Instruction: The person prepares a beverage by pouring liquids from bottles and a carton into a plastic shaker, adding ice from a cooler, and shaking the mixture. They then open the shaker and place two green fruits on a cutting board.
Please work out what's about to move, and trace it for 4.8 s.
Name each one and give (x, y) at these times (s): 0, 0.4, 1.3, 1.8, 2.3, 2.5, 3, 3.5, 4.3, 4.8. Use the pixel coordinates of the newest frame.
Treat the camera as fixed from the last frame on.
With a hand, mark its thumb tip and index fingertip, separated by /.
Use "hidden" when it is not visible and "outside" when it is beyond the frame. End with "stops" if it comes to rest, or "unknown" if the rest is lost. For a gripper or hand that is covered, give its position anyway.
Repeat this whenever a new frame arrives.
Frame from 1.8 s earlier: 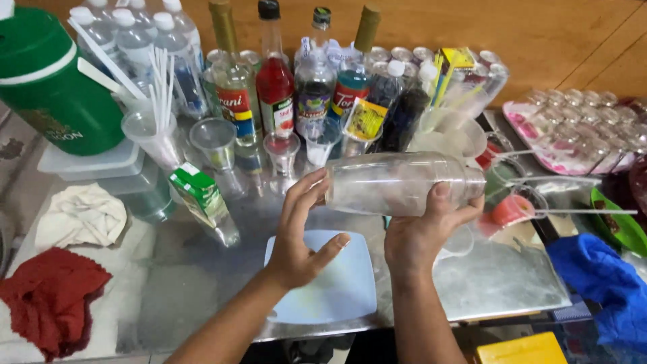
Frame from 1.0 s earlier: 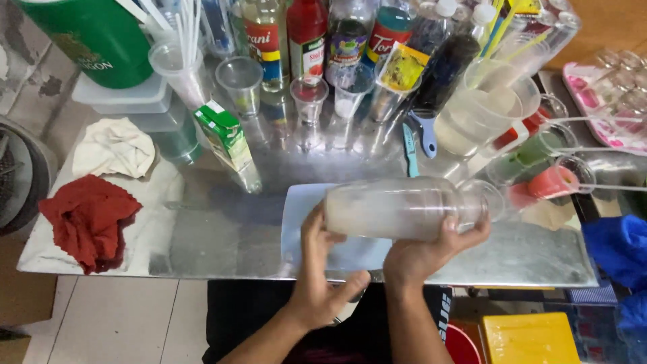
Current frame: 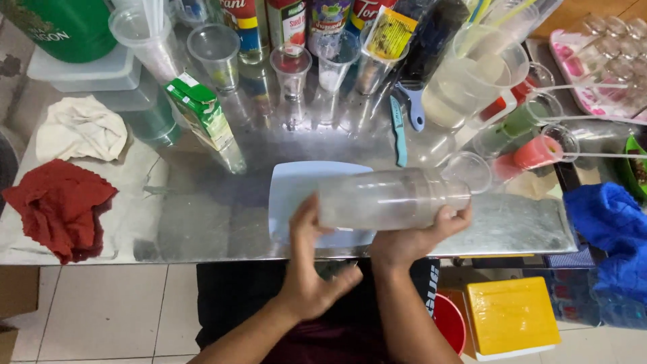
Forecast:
clear plastic shaker body: (366, 201) (315, 196) (338, 192) (329, 203) (304, 185) (352, 199) (300, 183) (359, 199) (338, 182) (341, 98)
clear domed shaker strainer lid: (430, 197) (379, 195) (404, 187) (391, 187) (371, 183) (412, 187) (365, 180) (419, 191) (394, 154) (365, 13)
small clear shaker cap: (458, 196) (409, 197) (431, 186) (417, 181) (402, 185) (438, 182) (393, 182) (443, 189) (425, 136) outside
left hand: (346, 261)/(304, 200) (322, 238)/(268, 201) (331, 246)/(287, 196) (340, 264)/(286, 216) (316, 223)/(258, 190) (344, 256)/(293, 201) (315, 221)/(263, 187) (345, 249)/(297, 197) (305, 181)/(316, 172) (318, 98)/(357, 128)
right hand: (424, 202)/(447, 194) (375, 202)/(409, 191) (394, 198)/(432, 183) (399, 194)/(420, 177) (385, 201)/(408, 181) (421, 198)/(438, 180) (396, 201)/(411, 185) (429, 200)/(436, 189) (396, 122)/(405, 120) outside

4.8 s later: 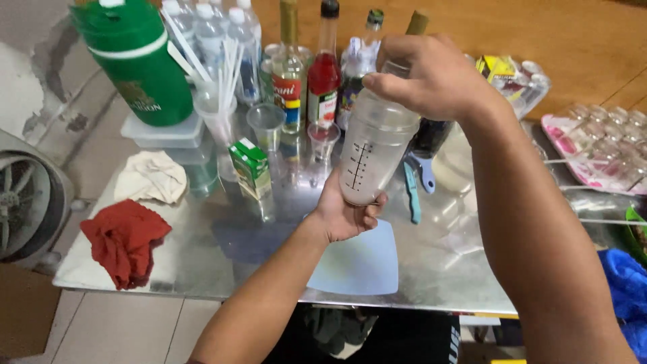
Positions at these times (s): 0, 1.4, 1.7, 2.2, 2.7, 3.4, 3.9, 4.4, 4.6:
clear plastic shaker body: (370, 162) (312, 232) (317, 226) (321, 229) (367, 234) (333, 225) (370, 239) (361, 219) (361, 211)
clear domed shaker strainer lid: (390, 104) (369, 232) (372, 232) (376, 226) (415, 231) (390, 224) (422, 229) (405, 186) (400, 171)
small clear shaker cap: (399, 71) (390, 232) (394, 234) (399, 224) (435, 230) (416, 223) (445, 226) (426, 168) (418, 150)
left hand: (350, 161)/(381, 186) (322, 256)/(277, 231) (319, 254)/(277, 224) (339, 256)/(286, 228) (374, 283)/(325, 230) (348, 257)/(299, 225) (368, 278)/(326, 241) (366, 258)/(329, 204) (328, 213)/(353, 205)
right hand: (367, 80)/(384, 82) (384, 251)/(396, 219) (375, 266)/(399, 226) (386, 253)/(409, 219) (417, 245)/(439, 229) (413, 239)/(427, 218) (432, 235)/(446, 225) (418, 174)/(422, 146) (395, 142)/(399, 143)

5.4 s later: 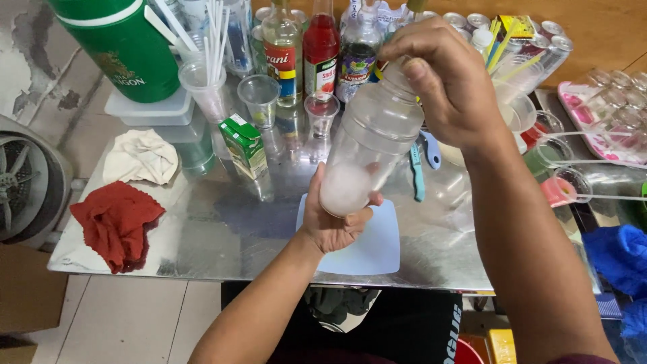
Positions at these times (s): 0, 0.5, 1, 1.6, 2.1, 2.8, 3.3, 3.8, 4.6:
clear plastic shaker body: (359, 167) (355, 153) (386, 164) (400, 152) (327, 165) (377, 190) (434, 185) (412, 184) (395, 183)
clear domed shaker strainer lid: (388, 106) (406, 111) (431, 134) (466, 166) (384, 157) (437, 162) (523, 184) (482, 174) (452, 173)
small clear shaker cap: (403, 74) (430, 92) (457, 125) (494, 171) (411, 155) (466, 151) (561, 189) (516, 169) (484, 168)
left hand: (320, 164)/(378, 168) (356, 186)/(321, 148) (393, 195)/(394, 161) (375, 191)/(343, 143) (357, 196)/(298, 173) (334, 200)/(331, 202) (312, 198)/(326, 190) (316, 197)/(325, 195) (329, 202)/(333, 198)
right hand: (412, 63)/(388, 53) (423, 101)/(430, 78) (408, 158)/(378, 152) (470, 179)/(497, 163) (401, 170)/(427, 153) (409, 183)/(480, 149) (473, 196)/(560, 188) (451, 177)/(532, 173) (414, 174)/(504, 164)

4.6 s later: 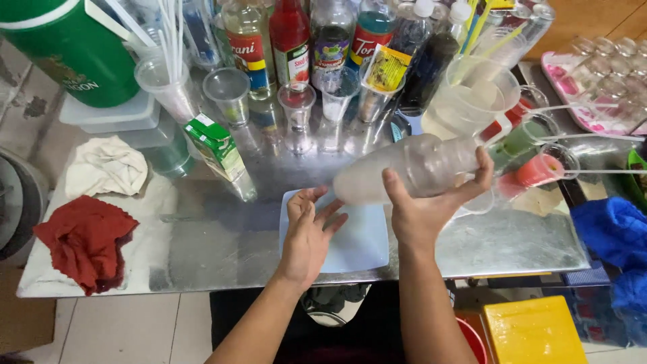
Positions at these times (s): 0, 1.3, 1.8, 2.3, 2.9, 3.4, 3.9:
clear plastic shaker body: (374, 176) (360, 175) (375, 204) (346, 181) (340, 204) (380, 216) (385, 192)
clear domed shaker strainer lid: (433, 162) (415, 155) (395, 158) (400, 156) (391, 173) (417, 169) (423, 149)
small clear shaker cap: (465, 155) (440, 147) (433, 147) (427, 147) (415, 158) (480, 126) (517, 213)
left hand: (308, 200)/(313, 195) (301, 203)/(306, 195) (296, 200)/(305, 193) (293, 200)/(302, 192) (325, 216)/(318, 191) (350, 232)/(389, 223) (382, 220)/(381, 181)
right hand: (393, 165)/(486, 148) (383, 161)/(449, 145) (411, 159)/(400, 147) (380, 160)/(424, 137) (402, 142)/(403, 141) (489, 142)/(479, 106) (493, 205)/(518, 198)

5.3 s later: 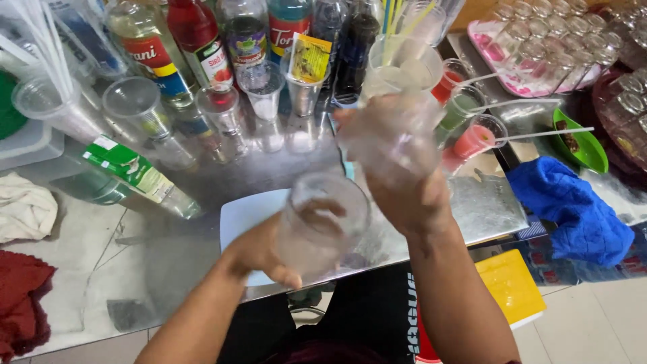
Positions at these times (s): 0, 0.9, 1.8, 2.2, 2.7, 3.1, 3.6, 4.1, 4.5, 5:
clear plastic shaker body: (317, 229) (246, 140) (209, 130) (214, 130) (208, 132) stops
clear domed shaker strainer lid: (389, 136) (296, 230) stops
clear plastic cup: (139, 107) (139, 107) (139, 107) (139, 107) (131, 108) (88, 47) (215, 110) (277, 196) (296, 211) (207, 190)
small green lime: hidden hidden hidden hidden hidden hidden (160, 108) (253, 207) (288, 220) (348, 196)
small green lime: hidden hidden hidden hidden hidden hidden (174, 124) (244, 204) (269, 212) (218, 211)
left hand: (299, 285)/(340, 213) (265, 169)/(234, 126) (237, 148)/(178, 122) (241, 148)/(182, 120) (236, 143)/(171, 119) (222, 143)/(156, 126) (235, 159)/(154, 139) (269, 214)/(249, 177) (287, 221)/(273, 191) (238, 220)/(198, 195)
right hand: (423, 197)/(378, 104) (298, 220)/(303, 156) (283, 83)/(275, 50) (232, 79)/(225, 64) (162, 113)/(151, 107) (123, 59)/(115, 53) (242, 154)/(257, 155) (314, 204)/(295, 191) (299, 226)/(284, 199) (344, 205)/(358, 185)

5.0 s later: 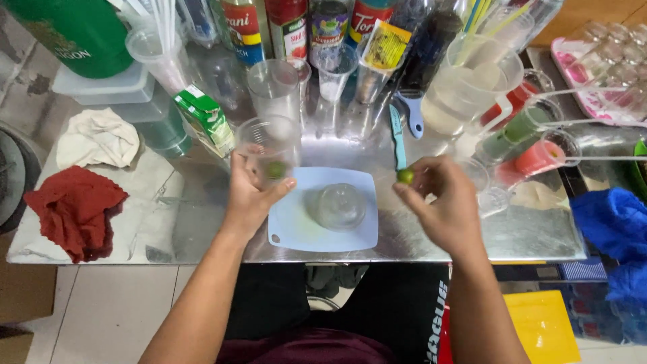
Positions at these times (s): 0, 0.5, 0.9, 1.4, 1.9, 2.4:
small clear shaker cap: (492, 201) (492, 201) (492, 201) (533, 207) (377, 195) (337, 197)
clear plastic cup: (269, 150) (249, 166) (238, 188) (268, 191) (249, 191) (212, 176)
small green lime: (404, 176) (373, 204) (373, 204) (373, 204) hidden hidden
small green lime: (275, 170) (263, 189) (250, 206) (269, 200) (252, 198) (221, 189)
left hand: (292, 182)/(260, 153) (286, 193)/(255, 157) (271, 210)/(239, 178) (294, 212)/(257, 176) (279, 203)/(241, 169) (237, 196)/(192, 161)
right hand: (395, 188)/(413, 171) (385, 215)/(386, 192) (495, 212)/(519, 193) (516, 203)/(549, 182) (362, 205)/(395, 199) (326, 222)/(349, 195)

